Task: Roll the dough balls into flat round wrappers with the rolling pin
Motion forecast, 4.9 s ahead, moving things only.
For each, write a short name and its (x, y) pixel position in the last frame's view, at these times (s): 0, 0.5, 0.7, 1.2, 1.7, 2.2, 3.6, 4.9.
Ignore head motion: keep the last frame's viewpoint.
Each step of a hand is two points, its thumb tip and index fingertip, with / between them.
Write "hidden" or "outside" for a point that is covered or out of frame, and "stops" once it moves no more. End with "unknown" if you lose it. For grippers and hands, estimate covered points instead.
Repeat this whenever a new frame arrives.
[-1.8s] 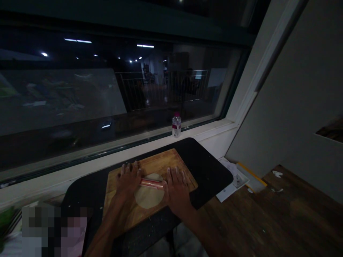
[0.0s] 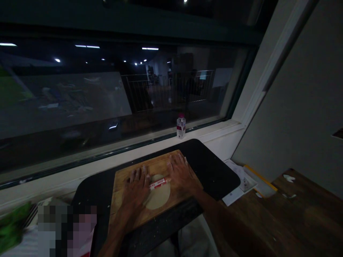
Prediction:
wooden rolling pin with red and white label: (158, 184) (157, 186) (159, 190) (157, 180) (159, 187) (159, 185) (157, 194) (158, 187)
left hand: (146, 180)/(146, 168) (147, 177)/(143, 168) (148, 175)/(144, 167) (149, 177)/(148, 168) (148, 176)/(145, 166) (148, 178)/(148, 167) (144, 193)/(145, 180) (144, 182)/(143, 172)
right hand: (169, 164)/(170, 156) (171, 172)/(169, 162) (174, 189)/(172, 176) (166, 161)/(164, 155) (174, 183)/(172, 171) (173, 174)/(173, 165) (173, 187)/(171, 172) (169, 175)/(169, 166)

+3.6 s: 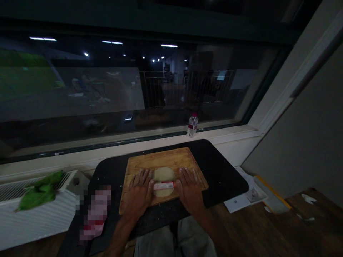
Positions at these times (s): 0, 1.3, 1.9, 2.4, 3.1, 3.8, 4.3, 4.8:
wooden rolling pin with red and white label: (163, 186) (164, 179) (164, 186) (163, 179) (163, 180) (161, 174) (163, 178) (162, 179)
left hand: (152, 182)/(153, 171) (153, 173)/(152, 164) (152, 183)/(149, 175) (152, 172)/(151, 166) (153, 176)/(150, 168) (154, 166)/(153, 160) (153, 176)/(151, 168) (153, 182)/(152, 172)
right hand: (179, 182)/(178, 168) (176, 171)/(176, 163) (176, 178)/(175, 170) (173, 169)/(172, 163) (173, 172)/(172, 166) (170, 161)/(171, 156) (172, 170)/(172, 167) (172, 177)/(173, 170)

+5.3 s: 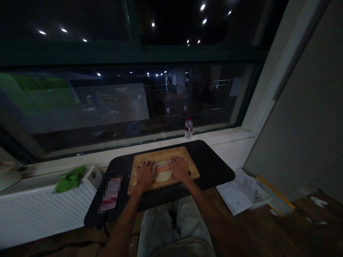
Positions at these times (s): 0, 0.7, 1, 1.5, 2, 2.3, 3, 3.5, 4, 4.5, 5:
wooden rolling pin with red and white label: (162, 168) (163, 181) (163, 180) (162, 174) stops
left hand: (155, 166)/(155, 163) (152, 187)/(154, 178) (153, 185)/(154, 174) (158, 180)/(156, 168) (158, 180)/(157, 170) (159, 180)/(162, 169) (159, 178)/(159, 168) (158, 177)/(156, 168) (160, 177)/(156, 167) (160, 179)/(158, 168) (163, 177)/(159, 166)
right hand: (170, 161)/(170, 160) (178, 182)/(172, 176) (176, 179)/(172, 171) (167, 176)/(169, 164) (165, 178)/(168, 166) (164, 179)/(167, 166) stops

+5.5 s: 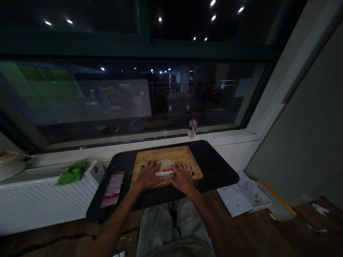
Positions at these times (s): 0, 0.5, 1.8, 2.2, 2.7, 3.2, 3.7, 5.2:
wooden rolling pin with red and white label: (164, 173) (164, 175) (162, 166) (160, 164) (161, 170) (164, 175) (164, 164) (164, 164)
left hand: (164, 177)/(160, 164) (159, 174)/(161, 168) (154, 151)/(154, 152) (152, 146)/(153, 147) (153, 160)/(153, 165) (156, 169)/(155, 172) (155, 159)/(155, 161) (155, 159)/(154, 163)
right hand: (168, 178)/(169, 167) (175, 178)/(171, 169) (169, 154)/(169, 149) (169, 148)/(170, 145) (173, 163)/(173, 160) (174, 167)/(173, 167) (173, 157)/(172, 158) unknown

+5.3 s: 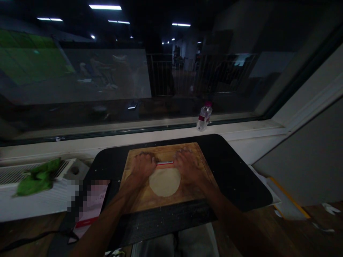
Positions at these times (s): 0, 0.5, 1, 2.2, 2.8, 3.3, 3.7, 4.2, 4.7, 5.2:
wooden rolling pin with red and white label: (164, 164) (164, 164) (163, 175) (162, 169) (162, 166) (163, 174) (166, 172) stops
left hand: (152, 157)/(151, 160) (153, 157)/(153, 147) (154, 172)/(153, 159) (153, 160)/(153, 151) (154, 157)/(153, 151) (173, 183)/(166, 162) (174, 191)/(175, 164) (169, 191)/(175, 160) (168, 192)/(168, 159) (168, 193)/(168, 159)
right hand: (179, 160)/(172, 156) (175, 156)/(174, 145) (178, 170)/(177, 159) (174, 159)/(174, 149) (172, 155)/(169, 147) (178, 174)/(173, 167) (182, 173)/(176, 167) (185, 175)/(178, 167) (176, 178)/(174, 166) (170, 179)/(169, 166)

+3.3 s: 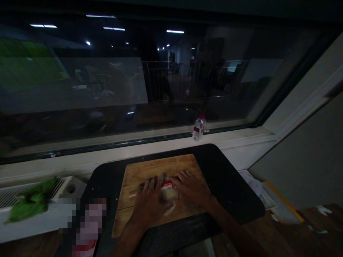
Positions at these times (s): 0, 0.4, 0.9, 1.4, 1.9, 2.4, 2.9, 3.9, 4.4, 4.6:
left hand: (170, 197)/(163, 175) (171, 205)/(172, 176) (167, 205)/(172, 172) (165, 206)/(165, 171) (165, 207)/(165, 171) (165, 207)/(166, 171) (166, 208)/(167, 172) (167, 207)/(165, 175) stops
right hand: (175, 186)/(169, 180) (178, 185)/(173, 180) (182, 187)/(175, 179) (173, 191)/(170, 178) (168, 193)/(166, 179) (167, 191)/(165, 178) unknown

